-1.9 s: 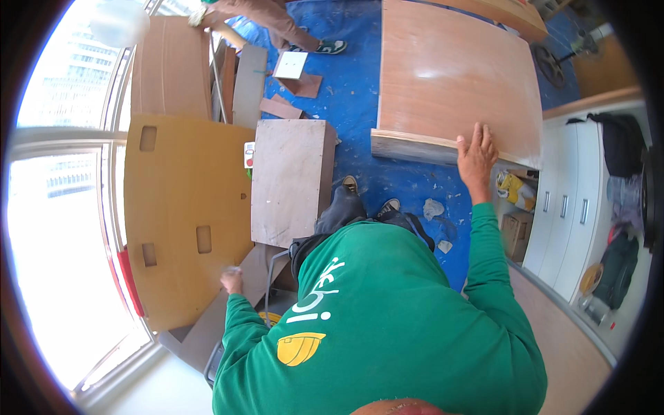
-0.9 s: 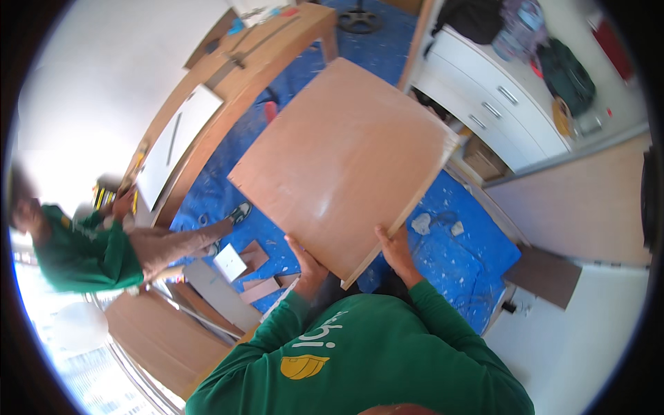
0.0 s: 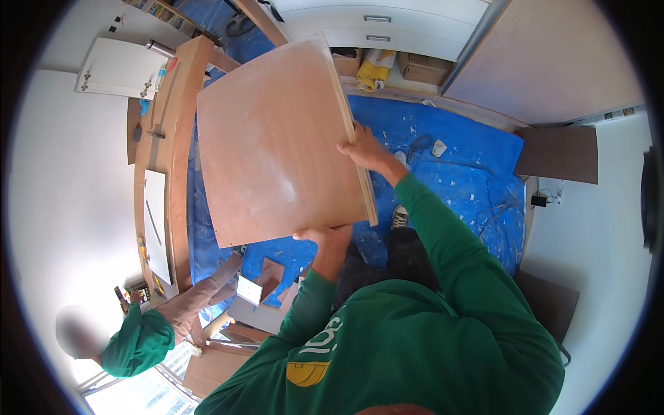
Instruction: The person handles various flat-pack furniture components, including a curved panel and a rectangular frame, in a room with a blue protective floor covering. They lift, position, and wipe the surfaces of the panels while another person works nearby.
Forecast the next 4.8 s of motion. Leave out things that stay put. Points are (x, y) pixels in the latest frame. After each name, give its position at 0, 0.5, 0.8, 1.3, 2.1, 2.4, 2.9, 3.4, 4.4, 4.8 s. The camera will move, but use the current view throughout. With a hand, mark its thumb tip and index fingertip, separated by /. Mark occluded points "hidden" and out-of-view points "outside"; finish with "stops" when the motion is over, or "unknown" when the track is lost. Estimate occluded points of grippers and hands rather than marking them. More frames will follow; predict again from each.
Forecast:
wooden cabinet with white interior: (280, 148) (300, 137) (294, 141) (296, 147) (326, 149) (330, 147) (327, 150) (334, 137) stops
left hand: (291, 227)/(312, 193) (365, 197)/(362, 191) (273, 239)/(286, 235) (240, 209)/(258, 197) (299, 231)/(320, 221) (308, 232)/(324, 224) (301, 232)/(317, 224) (292, 227)/(278, 217) outside (261, 241)/(271, 212)
right hand: (339, 144)/(355, 126) (367, 122)/(373, 107) (438, 188)/(433, 187) (386, 173)/(374, 172) (433, 160)/(422, 162) (435, 217)/(425, 218) (415, 292)/(411, 295) (425, 262)/(420, 262) (374, 300)/(370, 300) (374, 285)/(370, 288)

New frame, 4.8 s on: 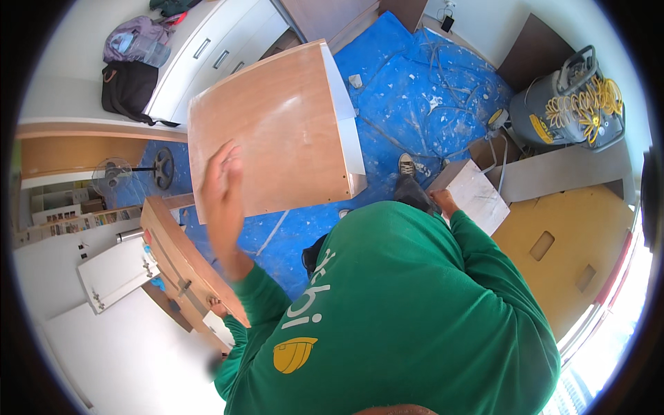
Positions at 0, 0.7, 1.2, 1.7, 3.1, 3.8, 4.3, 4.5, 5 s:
left hand: (241, 169)/(233, 150) (273, 168)/(253, 162) stops
right hand: (428, 193)/(429, 199) (430, 202)/(429, 202) (429, 195)/(430, 197) (435, 186)/(436, 185) (426, 192)/(429, 191) (422, 180)/(426, 180) (427, 181)/(431, 181) (426, 184)/(429, 183) (411, 186)/(417, 186)

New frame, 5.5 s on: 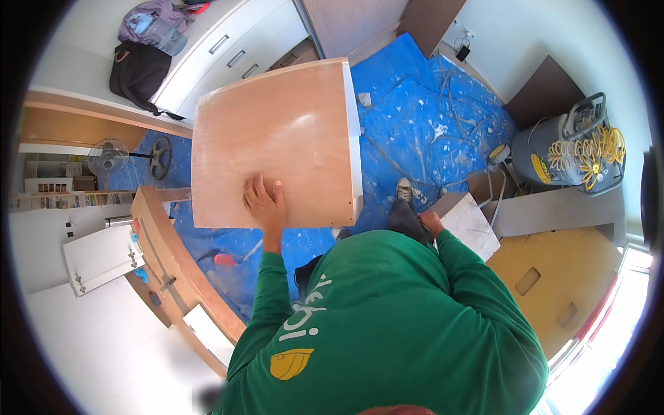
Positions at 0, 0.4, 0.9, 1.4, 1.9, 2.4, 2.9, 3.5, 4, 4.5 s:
left hand: (279, 183)/(261, 174) (297, 174)/(275, 165) (352, 159)/(335, 139) (347, 154)/(332, 142) (340, 145)/(322, 139) (305, 157)/(287, 172) (297, 157)/(282, 182) (299, 157)/(283, 180) (300, 156)/(283, 178) (297, 152)/(280, 174)
right hand: (419, 219)/(419, 219) (423, 221)/(422, 220) (469, 210)/(468, 214) (464, 170)/(463, 174) (342, 56)/(342, 50) (360, 90)/(349, 81) (371, 101)/(351, 90) (375, 92)/(348, 80) (354, 79)/(347, 75) (365, 72)/(350, 61)

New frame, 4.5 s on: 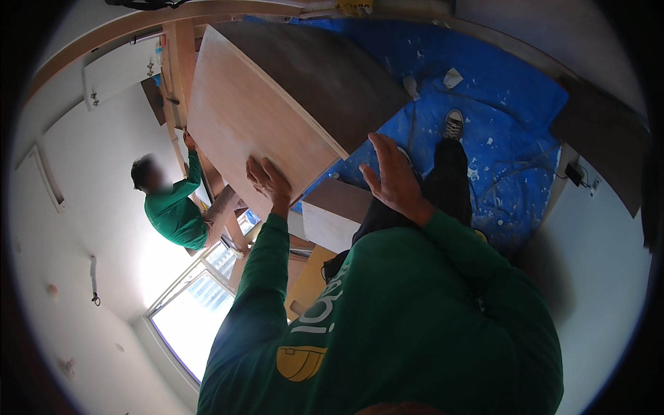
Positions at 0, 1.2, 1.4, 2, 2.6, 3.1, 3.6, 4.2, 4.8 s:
wooden cabinet with white interior: (280, 109) (292, 113) (305, 104) (317, 103) (317, 101) (312, 98) (328, 82) (314, 88) (300, 113)
left hand: (265, 160)/(249, 157) (290, 186)/(270, 178) (268, 186)/(254, 186) (253, 186)/(269, 184) (253, 186)/(269, 185) (251, 187)/(264, 183) (269, 387)/(265, 388) (275, 269)/(271, 257) (259, 203)/(270, 181)
right hand: (365, 168)/(372, 139) (307, 114)/(322, 83) (322, 82)/(342, 67) (323, 81)/(343, 70) (325, 78)/(346, 67) (322, 77)/(344, 65) (327, 65)/(353, 54) (323, 73)/(355, 63) (322, 83)/(352, 79)

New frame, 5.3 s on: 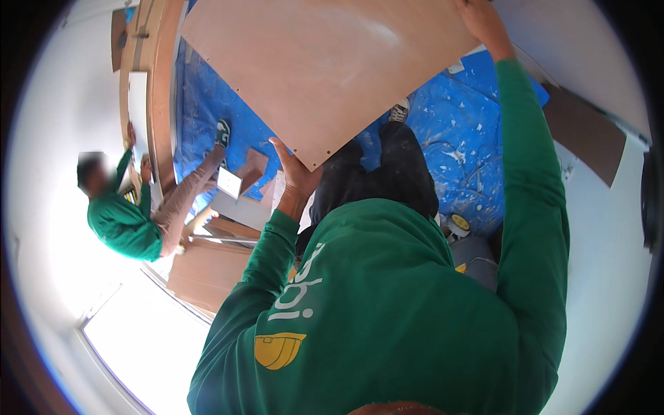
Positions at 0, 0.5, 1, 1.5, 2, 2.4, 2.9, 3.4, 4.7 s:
wooden cabinet with white interior: (327, 57) (309, 61) (316, 42) (331, 30) (340, 26) stops
left hand: (272, 138)/(303, 120) (284, 127)/(315, 125) (321, 134)/(325, 120) (319, 136)/(328, 124) (313, 160)/(335, 154) (345, 74)/(354, 65) (342, 74)/(350, 66) stops
right hand: outside/(465, 6) (447, 116)/(455, 118) (382, 231)/(379, 234) (368, 199)/(365, 195) (300, 208)/(304, 208) (331, 194)/(326, 192) (329, 198)/(326, 194) (332, 193)/(332, 189) (334, 191)/(333, 188)

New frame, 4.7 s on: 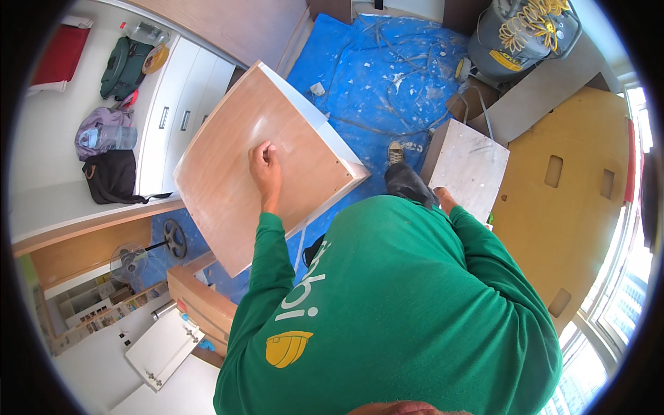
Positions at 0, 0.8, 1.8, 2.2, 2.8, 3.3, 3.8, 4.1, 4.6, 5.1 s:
left hand: (273, 147)/(270, 143) (274, 147)/(271, 143) (275, 146)/(272, 143) (275, 146)/(272, 143) (274, 148)/(272, 143) (275, 146)/(272, 142) (271, 205)/(264, 199) (255, 255)/(248, 252) (297, 296)/(290, 294) (271, 299)/(264, 294)
right hand: (430, 192)/(428, 193) (432, 192)/(430, 195) (430, 188)/(426, 190) (430, 188)/(427, 190) (429, 188)/(427, 190) (433, 188)/(430, 190) (422, 168)/(422, 168) (368, 143)/(370, 131) (258, 198)/(246, 185) (215, 217)/(209, 199)

